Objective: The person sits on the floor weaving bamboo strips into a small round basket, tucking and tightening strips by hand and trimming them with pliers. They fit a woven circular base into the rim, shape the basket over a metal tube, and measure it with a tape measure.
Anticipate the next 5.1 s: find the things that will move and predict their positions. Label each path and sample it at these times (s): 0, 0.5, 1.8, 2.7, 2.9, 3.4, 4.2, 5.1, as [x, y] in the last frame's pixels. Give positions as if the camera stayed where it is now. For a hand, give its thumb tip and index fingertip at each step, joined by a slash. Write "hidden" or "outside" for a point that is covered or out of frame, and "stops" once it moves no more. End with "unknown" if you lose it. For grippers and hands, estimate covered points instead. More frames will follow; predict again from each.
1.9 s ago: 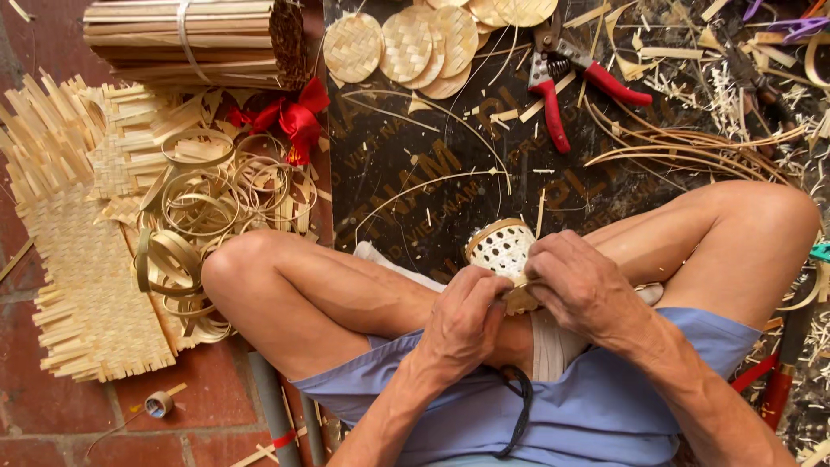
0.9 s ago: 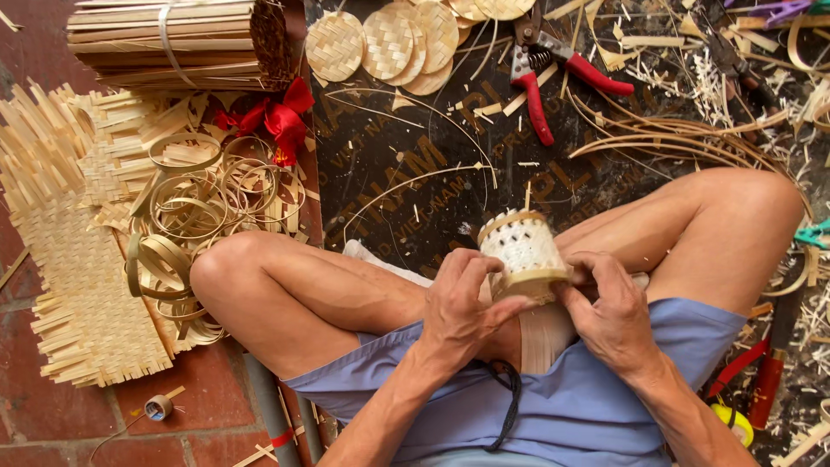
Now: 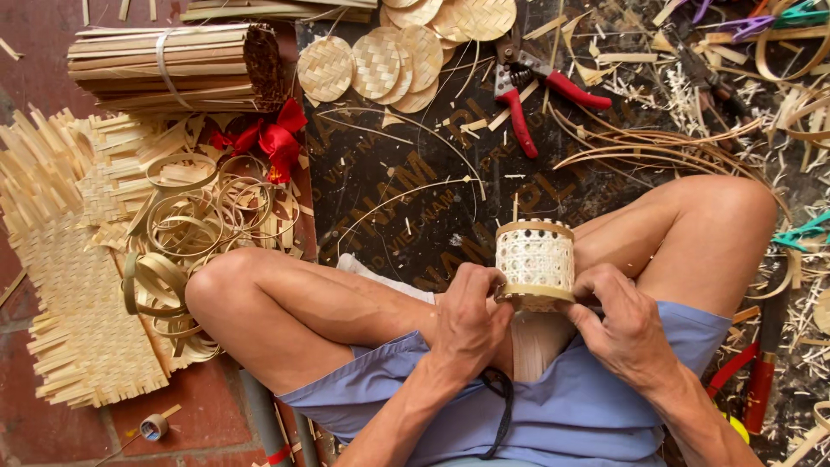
small round woven bamboo basket: [534, 263] [538, 266] [489, 255] [471, 240] [466, 237] [466, 219] [475, 217] [470, 228]
thin curved bamboo strip: hidden hidden hidden hidden hidden [606, 150] [593, 97] [511, 255]
left hand: [509, 297]/[499, 277] [508, 303]/[509, 288] [471, 279]/[455, 268] [442, 227]/[438, 215] [436, 227]/[433, 217] [437, 222]/[435, 211] [439, 222]/[432, 206] [392, 228]/[400, 222]
right hand: [567, 303]/[581, 290] [575, 311]/[587, 297] [512, 269]/[528, 270] [499, 225]/[502, 221] [495, 221]/[497, 214] [633, 143]/[628, 145] [653, 108]/[628, 94] [628, 254]/[608, 244]

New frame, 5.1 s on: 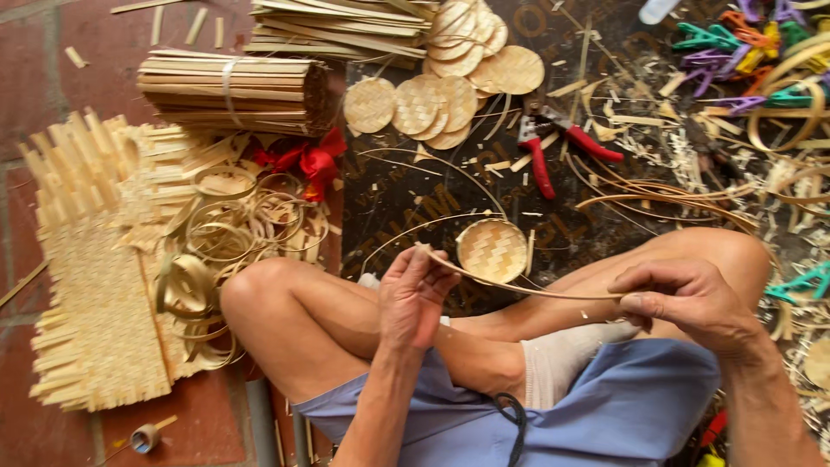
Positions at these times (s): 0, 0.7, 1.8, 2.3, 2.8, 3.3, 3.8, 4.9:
thin curved bamboo strip: [525, 291] [518, 381] [604, 393] [479, 330] [481, 294] [471, 242] [367, 235] [384, 218]
red-handled pruning shears: [550, 136] [550, 136] [550, 136] [550, 136] [550, 136] [560, 120] [591, 266] [531, 192]
long dark knife: hidden hidden [715, 449] outside hidden hidden hidden hidden
left hand: [417, 256]/[425, 251] [340, 317]/[360, 320] [600, 396]/[600, 392] [473, 335]/[477, 326] [476, 300]/[479, 296] [467, 247]/[470, 249] [475, 227]/[470, 221] [412, 255]/[414, 250]
right hand: [633, 299]/[615, 288] [695, 338]/[677, 324] outside outside [737, 381]/[764, 368] [562, 149]/[580, 104] [571, 280]/[582, 214] [529, 212]/[543, 179]

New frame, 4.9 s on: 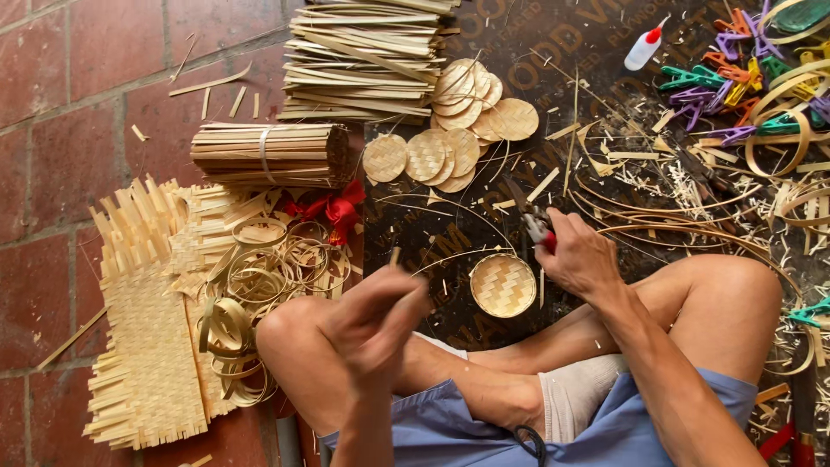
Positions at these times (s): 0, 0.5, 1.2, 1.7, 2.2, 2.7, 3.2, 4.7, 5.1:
small round woven bamboo basket: [503, 285] [503, 285] [503, 285] [500, 284] [496, 288] [492, 293] [489, 291] stops
thin curved bamboo strip: [394, 258] [487, 317] [519, 275] [500, 258] [496, 263] [495, 272] [493, 269] stops
left hand: [421, 290]/[423, 286] [306, 316]/[323, 324] [498, 358]/[502, 348] [496, 328]/[496, 317] [494, 320]/[487, 322] [489, 331]/[481, 331] [476, 337]/[483, 324] [473, 335]/[473, 322] [482, 341]/[492, 317]
right hand: [538, 247]/[549, 216] [638, 295]/[605, 273] [550, 358]/[554, 339] [523, 338]/[525, 319] [525, 341]/[516, 326] [520, 343]/[512, 327] [502, 350]/[493, 330] [522, 334]/[520, 327] [513, 332]/[501, 316]

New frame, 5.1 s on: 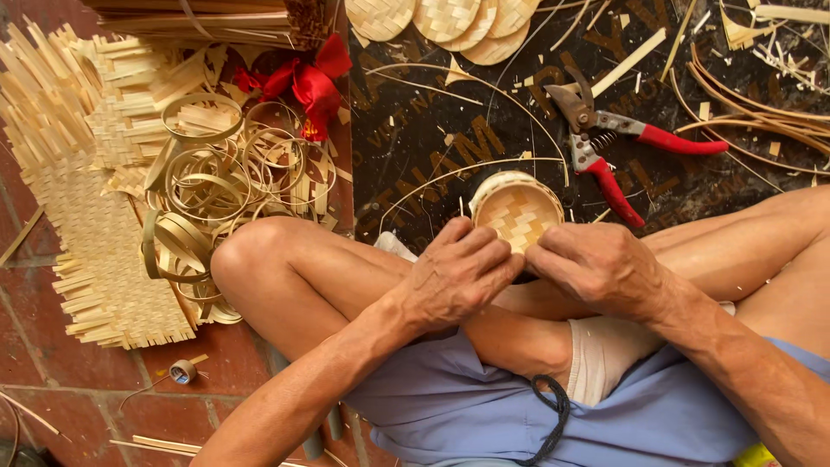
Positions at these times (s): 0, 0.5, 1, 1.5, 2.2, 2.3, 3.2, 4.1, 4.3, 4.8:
thin curved bamboo strip: [520, 183] [522, 175] [521, 174] [511, 158] [514, 172] [514, 172] [503, 172] stops
left hand: [502, 281]/[521, 253] [509, 268]/[516, 251] [503, 269]/[522, 246] [502, 255]/[506, 236] [502, 272]/[512, 247] [516, 257]/[507, 251] [500, 261]/[508, 237] [488, 254]/[488, 241] [492, 253]/[485, 243] [489, 272]/[491, 258]
right hand: [544, 269]/[532, 250] [554, 260]/[550, 253] [544, 256]/[541, 250] [550, 235]/[536, 215] [584, 230]/[560, 220] [585, 234]/[562, 221] [560, 224]/[562, 217] [550, 224]/[554, 220] [554, 227]/[560, 220] [562, 232]/[558, 224]

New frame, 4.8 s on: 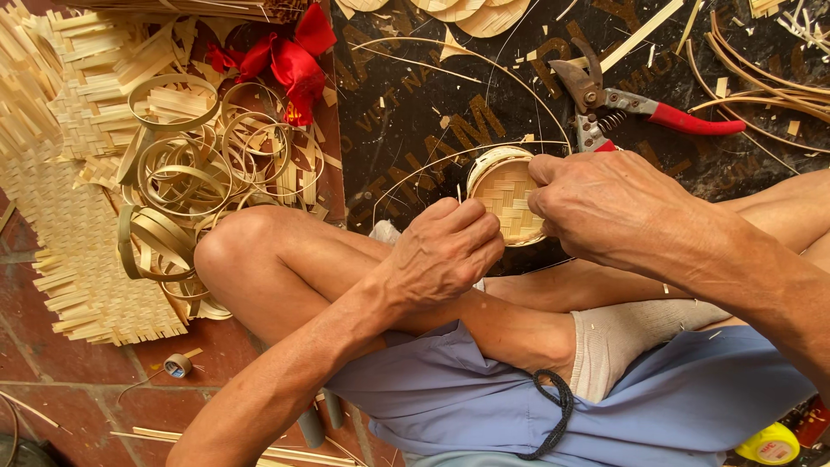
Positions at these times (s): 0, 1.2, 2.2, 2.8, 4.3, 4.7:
small round woven bamboo basket: [507, 196] [513, 172] [511, 192] [538, 229] [541, 253] [541, 253]
thin curved bamboo strip: [504, 158] [513, 127] [511, 125] [545, 177] [537, 276] [603, 385]
left hand: [485, 261]/[488, 246] [533, 232]/[527, 224] [499, 151]/[507, 145] [533, 203]/[539, 179] [471, 245]/[443, 229] [594, 389]/[605, 371]
right hand: [562, 218]/[558, 208] [553, 167]/[564, 123] [543, 157]/[554, 160] [561, 184]/[570, 175] [606, 285]/[586, 273] [604, 233]/[610, 230]

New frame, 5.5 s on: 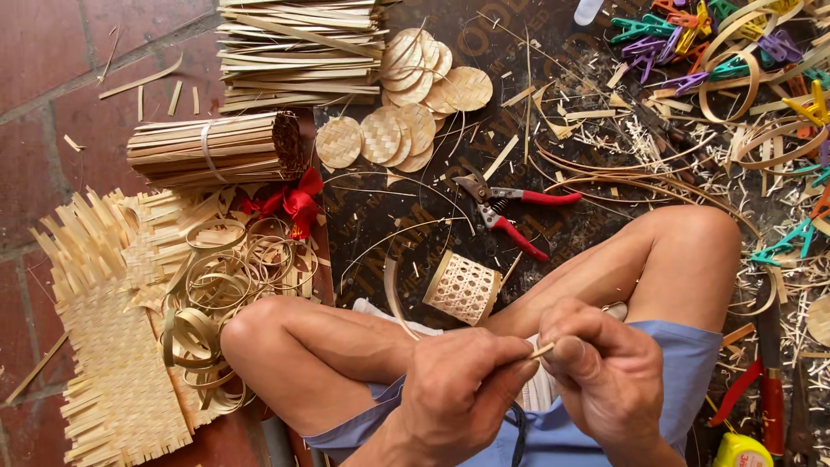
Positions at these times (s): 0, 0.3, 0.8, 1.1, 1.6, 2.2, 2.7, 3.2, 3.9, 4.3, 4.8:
small round woven bamboo basket: [463, 288] [463, 288] [445, 283] [436, 260] stops
thin curved bamboo strip: [409, 330] [425, 334] [357, 321] [342, 326] [388, 347] [420, 391] [409, 389] [466, 427] [482, 395] [461, 374] [442, 250]
left hand: [535, 362]/[525, 349] [540, 377]/[527, 363] [413, 333]/[417, 318] [407, 339]/[405, 327] [472, 362]/[461, 349] [504, 432]/[495, 420] [492, 428]/[482, 417] [342, 404]/[374, 386] [409, 403]/[416, 408] [390, 386]/[398, 377] [438, 324]/[443, 307]
right hand: [576, 355]/[550, 342] [566, 349]/[545, 362] [443, 298]/[444, 278] [465, 287]/[460, 281] [505, 352]/[491, 334] [522, 396]/[524, 427] [529, 401]/[510, 424] [590, 381]/[573, 412] [556, 392]/[576, 391] [571, 379]/[545, 382] [487, 317]/[478, 309]

